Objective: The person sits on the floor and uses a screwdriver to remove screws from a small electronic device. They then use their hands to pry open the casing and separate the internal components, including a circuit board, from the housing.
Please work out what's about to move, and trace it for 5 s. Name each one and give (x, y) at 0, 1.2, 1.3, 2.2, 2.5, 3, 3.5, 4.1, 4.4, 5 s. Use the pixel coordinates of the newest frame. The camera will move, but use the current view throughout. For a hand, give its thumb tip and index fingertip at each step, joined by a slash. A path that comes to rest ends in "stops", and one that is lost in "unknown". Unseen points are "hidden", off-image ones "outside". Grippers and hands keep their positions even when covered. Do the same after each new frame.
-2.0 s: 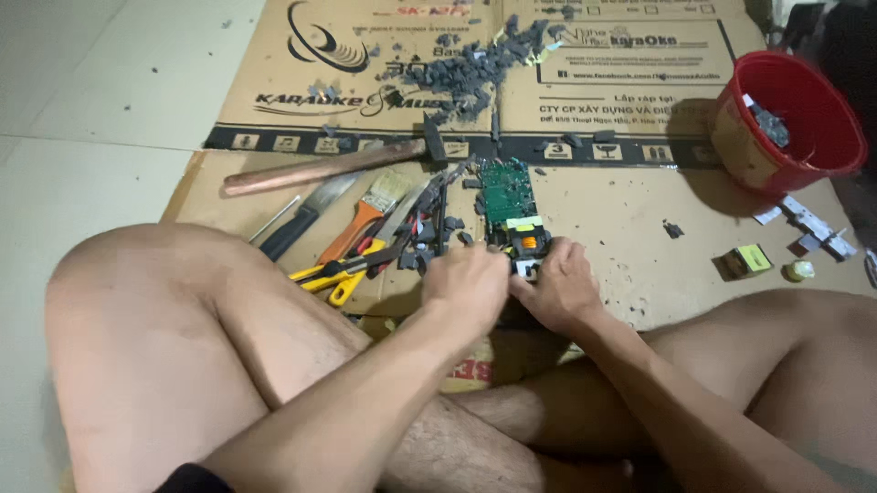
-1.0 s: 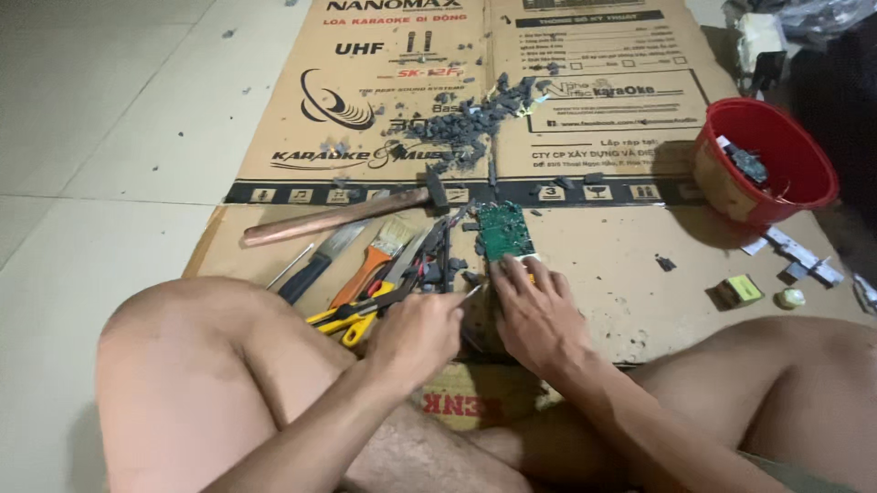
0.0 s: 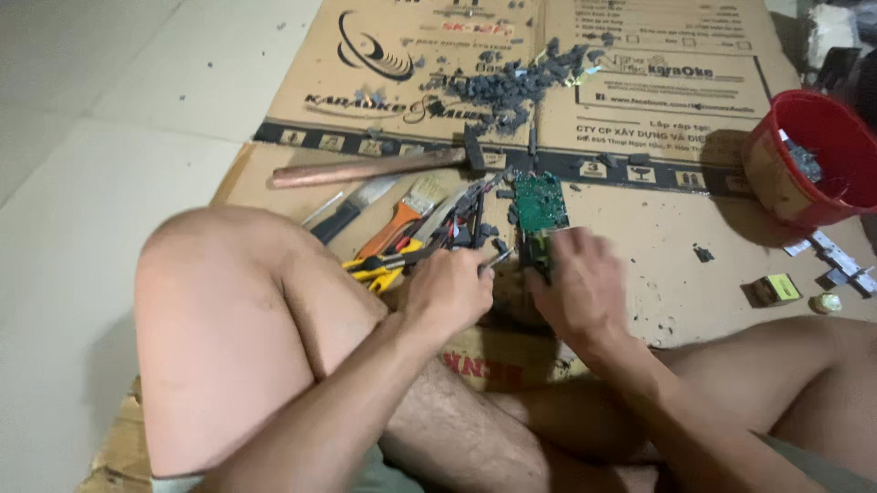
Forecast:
green circuit board with black cable: (544, 219) (544, 232) (547, 226) (544, 227) (544, 226) (545, 224) (534, 234) (532, 233) (533, 234) (529, 227)
metal-shaft screwdriver: (493, 262) hidden hidden (522, 261) (516, 261) (518, 253) (509, 259) (520, 276) stops
left hand: (486, 271)/(484, 282) (526, 287)/(526, 291) (523, 296)/(524, 303) (516, 295)/(522, 284) (500, 289)/(506, 283) (505, 285)/(509, 284) (503, 284)/(503, 295) (498, 292)/(508, 303) (515, 296)/(517, 298) (542, 305)/(539, 309)
right hand: (538, 263)/(547, 250) (543, 300)/(584, 269) (544, 299)/(583, 269) (544, 294)/(583, 266) (542, 293)/(582, 267) (544, 294)/(583, 267) (546, 294)/(581, 263) (544, 298)/(576, 266) stops

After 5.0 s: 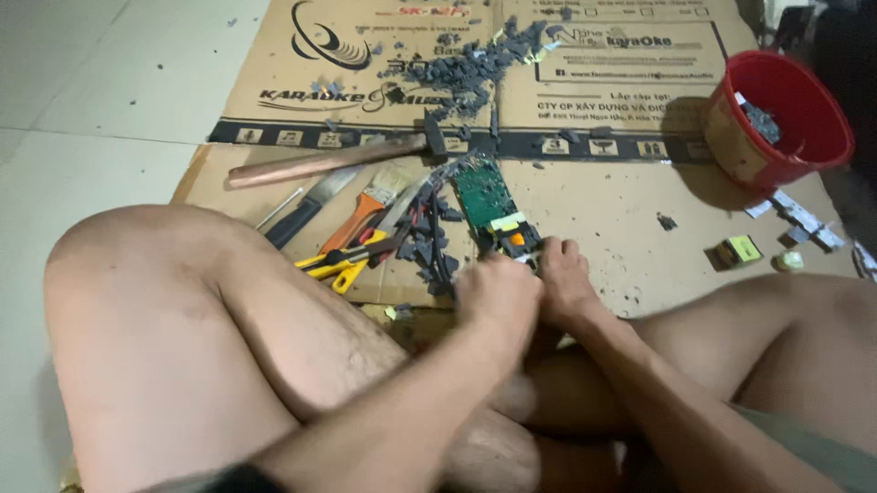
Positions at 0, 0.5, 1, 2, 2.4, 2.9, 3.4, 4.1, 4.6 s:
green circuit board with black cable: (499, 216) (500, 221) (501, 220) (496, 218) (497, 220) (496, 218) (490, 224) (495, 228) (501, 234)
left hand: (510, 293)/(509, 297) (478, 285)/(482, 295) (482, 298)/(485, 299) (477, 286)/(483, 285) (477, 274)/(482, 267) (480, 274)/(483, 275) (473, 287)/(485, 298) (466, 289)/(477, 278) (472, 295)/(482, 289)
right hand: (525, 285)/(546, 258) (513, 284)/(548, 258) (510, 285)/(548, 258) (510, 285)/(544, 257) (513, 285)/(546, 256) (514, 286)/(545, 256) (512, 289)/(539, 251) (535, 287)/(521, 246) (537, 290)/(530, 261)

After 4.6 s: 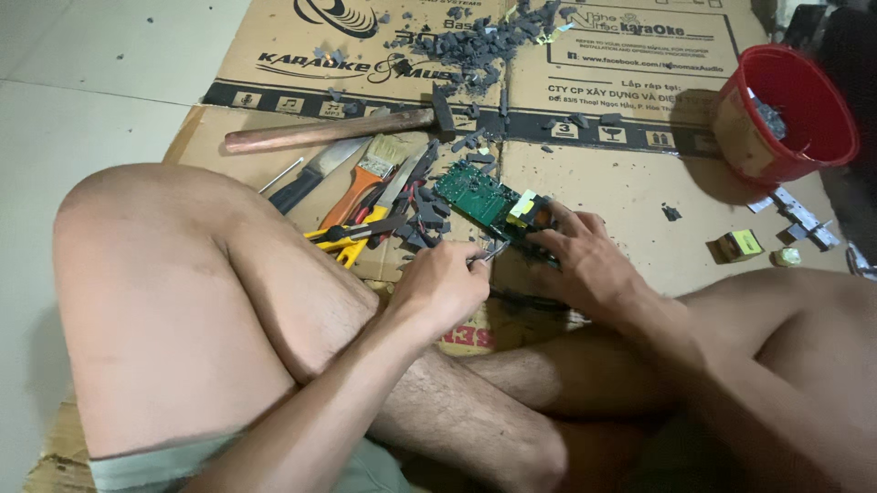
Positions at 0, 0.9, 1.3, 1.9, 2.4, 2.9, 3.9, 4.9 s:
green circuit board with black cable: (504, 211) (497, 203) (510, 201) (506, 211) (573, 227) (552, 242) (558, 236) (551, 240)
metal-shaft screwdriver: (491, 253) (488, 256) (494, 250) (486, 253) (488, 237) (495, 243) hidden (491, 233)
left hand: (479, 268)/(487, 264) (485, 274)/(487, 273) (481, 276)/(481, 274) (485, 268)/(482, 274) (485, 254)/(486, 252) (486, 265)/(492, 275) (527, 260)/(524, 271) (482, 246)/(480, 272)
right hand: (538, 268)/(532, 240) (538, 248)/(539, 215) (520, 238)/(556, 241) (505, 243)/(544, 235) (536, 229)/(555, 248) (535, 230)/(552, 277) (536, 249)/(557, 274) (525, 243)/(545, 268)

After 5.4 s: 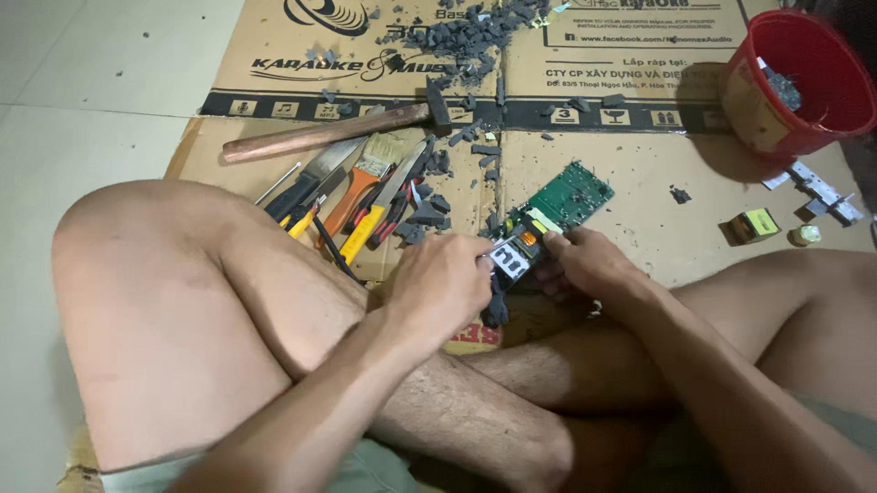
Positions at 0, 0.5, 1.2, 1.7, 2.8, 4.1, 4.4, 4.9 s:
metal-shaft screwdriver: (493, 246) (500, 246) hidden hidden (479, 237) (519, 242) (523, 249) (489, 277)
left hand: (484, 278)/(494, 277) (483, 290)/(496, 262) (496, 283)/(499, 263) (467, 253)/(476, 242) (469, 262)/(473, 274) (512, 269)/(507, 273) (506, 278)/(508, 280) (477, 296)/(486, 304)
right hand: (530, 235)/(548, 256) (530, 236)/(541, 223) (528, 238)/(539, 224) (532, 234)/(542, 223) (553, 196)/(555, 197) (522, 268)/(549, 226) (519, 270)/(547, 226) (546, 245)/(546, 223)

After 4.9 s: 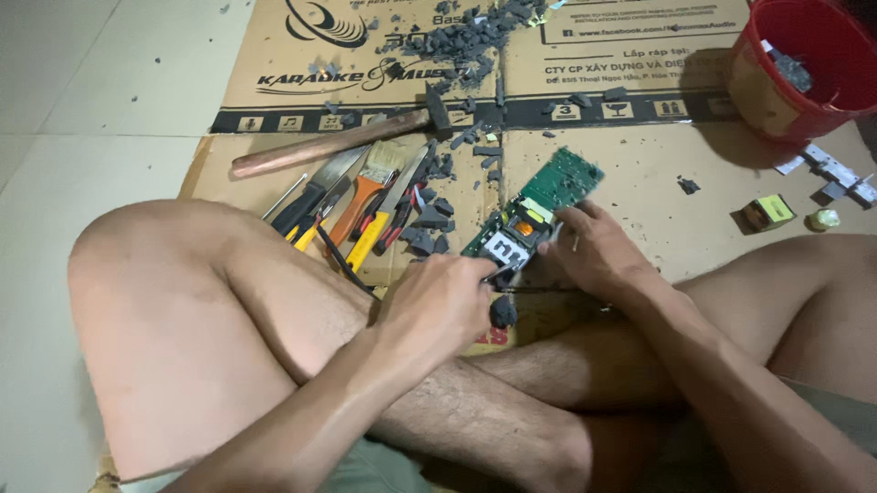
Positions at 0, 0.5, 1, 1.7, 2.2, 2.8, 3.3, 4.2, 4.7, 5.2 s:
green circuit board with black cable: (536, 214) (530, 214) (547, 204) (557, 202) (554, 198) (566, 225) (583, 258) (593, 256) stops
metal-shaft screwdriver: (493, 275) (489, 272) (475, 260) (511, 233) (523, 228) (490, 250) (493, 249) hidden hidden (497, 247)
left hand: (481, 294)/(492, 303) (471, 287)/(483, 299) (464, 286)/(470, 301) (492, 232)/(482, 236) (491, 210)/(487, 222) (480, 274)/(494, 294) (484, 264)/(493, 261) (501, 266)/(500, 263) (529, 269)/(528, 273) (491, 268)/(499, 282)
right hand: (552, 241)/(552, 219) (505, 268)/(539, 206) (514, 266)/(555, 201) (518, 265)/(562, 202) (518, 265)/(555, 200) (509, 259)/(577, 220) (507, 273)/(544, 228) (521, 269)/(525, 231) (528, 276)/(522, 235) (513, 264)/(528, 226)

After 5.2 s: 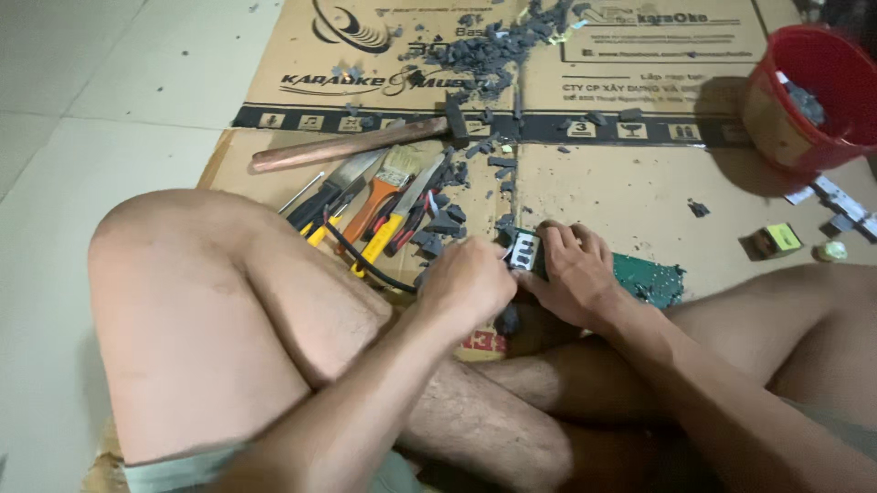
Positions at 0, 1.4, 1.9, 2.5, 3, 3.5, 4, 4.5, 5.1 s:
metal-shaft screwdriver: (507, 253) (501, 255) (474, 236) (439, 213) (482, 243) (492, 238) (496, 242) (500, 246) (494, 250)
left hand: (500, 273)/(507, 288) (488, 266)/(499, 278) (506, 279)/(502, 286) (432, 233)/(445, 236) (467, 238)/(473, 250) (475, 228)/(471, 243) (499, 273)/(502, 281) (494, 284)/(488, 272) (533, 282)/(521, 282)
right hand: (521, 272)/(538, 236) (513, 267)/(537, 233) (525, 276)/(538, 237) (508, 273)/(539, 236) (510, 276)/(535, 241) (508, 280)/(535, 245) (528, 281)/(537, 243) (515, 277)/(538, 243) (536, 284)/(538, 242)

